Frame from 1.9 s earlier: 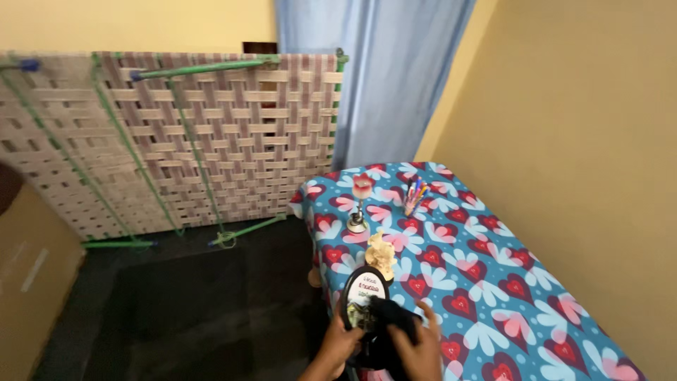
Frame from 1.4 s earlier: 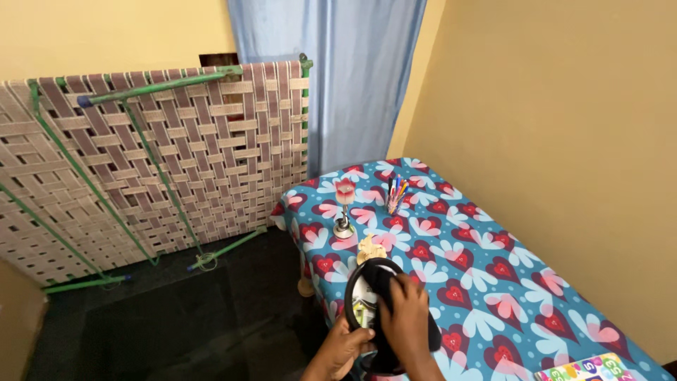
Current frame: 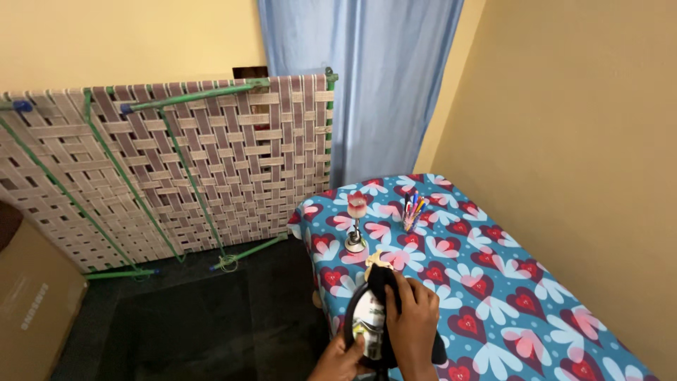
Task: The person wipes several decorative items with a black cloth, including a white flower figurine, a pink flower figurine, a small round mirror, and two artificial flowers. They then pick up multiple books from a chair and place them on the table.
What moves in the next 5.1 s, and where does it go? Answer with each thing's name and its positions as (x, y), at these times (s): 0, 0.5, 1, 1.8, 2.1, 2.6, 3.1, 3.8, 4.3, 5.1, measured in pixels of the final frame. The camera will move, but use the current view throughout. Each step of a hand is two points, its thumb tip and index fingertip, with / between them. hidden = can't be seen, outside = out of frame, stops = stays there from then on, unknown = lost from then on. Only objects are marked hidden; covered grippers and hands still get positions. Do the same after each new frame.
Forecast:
round black stand mirror with printed text: (367, 320) (369, 311) (349, 310) (353, 306) (355, 305) (347, 306) (348, 301) (356, 308) (353, 326) (353, 315)
black cloth: (397, 312) (416, 362) (371, 326) (392, 333) (392, 339) (386, 333) (398, 328) (400, 347) (383, 342) (434, 363)
left hand: (361, 334)/(370, 318) (336, 322)/(351, 311) (333, 325)/(342, 312) (330, 319)/(341, 304) (332, 310)/(334, 300) (330, 294)/(334, 279) (321, 303)/(347, 291) (321, 318)/(344, 300) (322, 317)/(337, 293) (329, 306)/(333, 285)
right hand: (389, 289)/(397, 273) (351, 337)/(354, 317) (375, 313)/(380, 298) (388, 312)/(397, 296) (381, 324)/(384, 308) (360, 362)/(351, 331) (345, 320)/(341, 293) (349, 346)/(342, 317) (386, 319)/(385, 296) (368, 354)/(376, 319)

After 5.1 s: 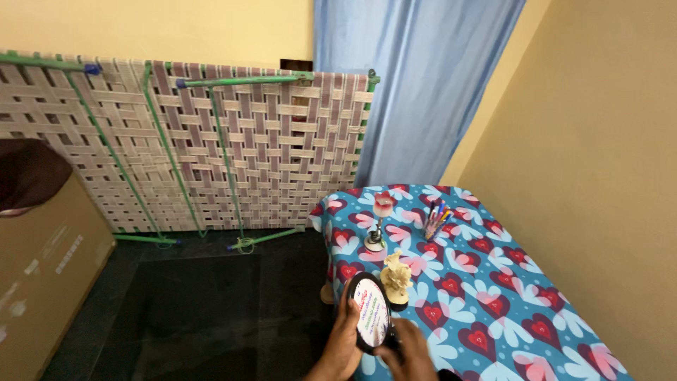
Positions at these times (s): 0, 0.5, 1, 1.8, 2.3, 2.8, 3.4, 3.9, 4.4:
round black stand mirror with printed text: (370, 313) (361, 307) (354, 282) (329, 208) (345, 180) (362, 192) (364, 201) stops
left hand: (350, 298)/(355, 281) (337, 293)/(331, 282) (324, 283)/(329, 279) (309, 222)/(312, 220) (345, 197)/(344, 190) (368, 207)/(361, 192) (372, 226)/(360, 200) (376, 224)/(361, 199) (357, 249)/(344, 234)
right hand: (378, 354)/(391, 322) (376, 331)/(379, 314) (381, 288)/(389, 275) (347, 200)/(354, 187) (351, 159)/(351, 160) (355, 179)/(361, 176) (363, 189)/(362, 179) (366, 186)/(364, 175) (393, 194)/(392, 188)

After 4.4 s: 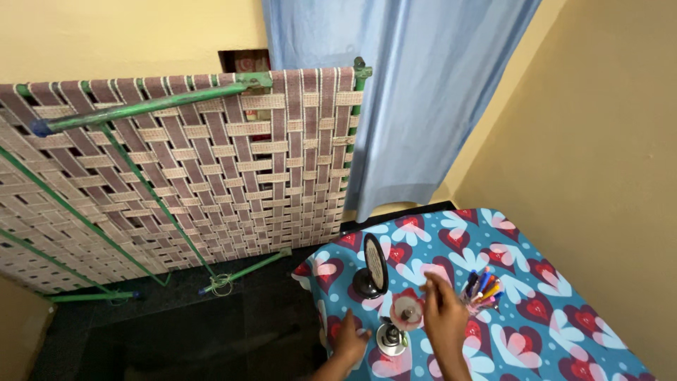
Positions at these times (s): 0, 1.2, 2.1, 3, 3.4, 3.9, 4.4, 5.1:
pink flower figurine on silver base: (401, 323) (407, 312) (414, 312) stops
left hand: (373, 330)/(352, 304) (393, 311)/(401, 318) outside outside outside outside outside unknown
right hand: (431, 287)/(428, 275) (394, 317)/(404, 312) outside outside outside outside outside unknown

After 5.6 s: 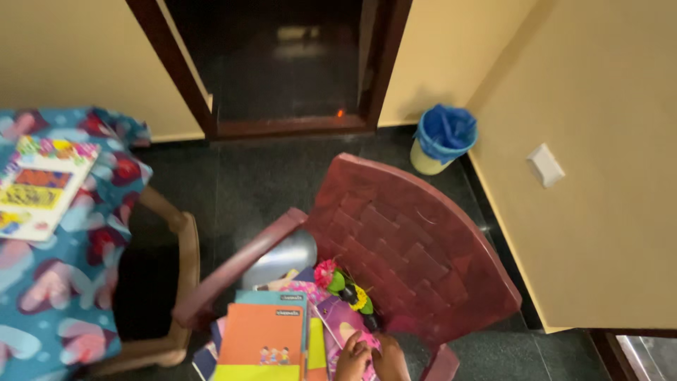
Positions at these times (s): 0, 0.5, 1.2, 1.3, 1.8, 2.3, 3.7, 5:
yellow artificial flower in black vase: (360, 300) (360, 300) (361, 317) (359, 316) (305, 326) outside outside outside
left hand: (373, 334)/(364, 314) (362, 320)/(354, 314) (371, 339)/(367, 337) (371, 338)/(367, 337) (318, 345)/(316, 331) outside outside outside
right hand: (369, 341)/(370, 320) (365, 324)/(376, 307) (362, 345)/(374, 327) (360, 343)/(371, 321) (307, 360)/(319, 322) outside outside outside

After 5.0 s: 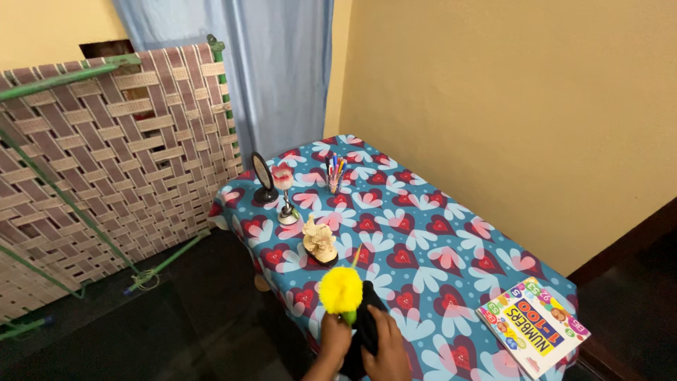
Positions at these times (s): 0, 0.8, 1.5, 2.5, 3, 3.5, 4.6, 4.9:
black cloth: (368, 317) (378, 371) (433, 309) (423, 311) stops
yellow artificial flower in black vase: (342, 293) (360, 327) (370, 281) (361, 277) stops
left hand: (349, 311)/(350, 300) (362, 342)/(362, 326) (362, 297)/(360, 284) (361, 293)/(357, 280) (373, 350)/(369, 323) outside outside outside
right hand: (368, 349)/(371, 306) (379, 347)/(380, 337) (418, 324)/(411, 295) (358, 316)/(356, 298) (378, 359)/(386, 343) outside outside outside

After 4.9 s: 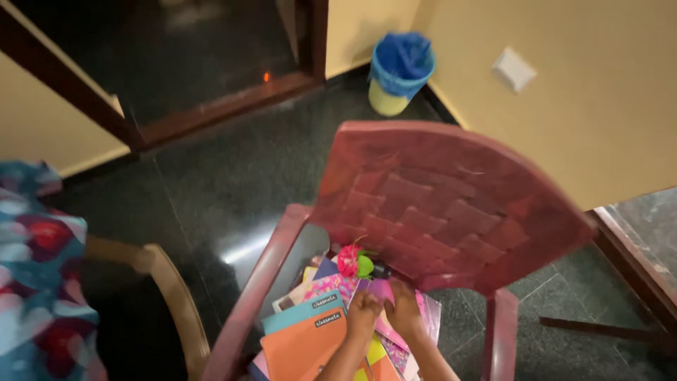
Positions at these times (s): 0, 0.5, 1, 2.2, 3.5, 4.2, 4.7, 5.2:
pink artificial flower in black vase: (353, 261) (364, 252) (383, 266) outside outside outside outside outside
left hand: (379, 299)/(376, 293) (377, 265)/(374, 264) (376, 295)/(373, 286) outside outside outside outside outside
right hand: (385, 297)/(390, 276) (384, 263)/(389, 247) (378, 300)/(386, 286) outside outside unknown

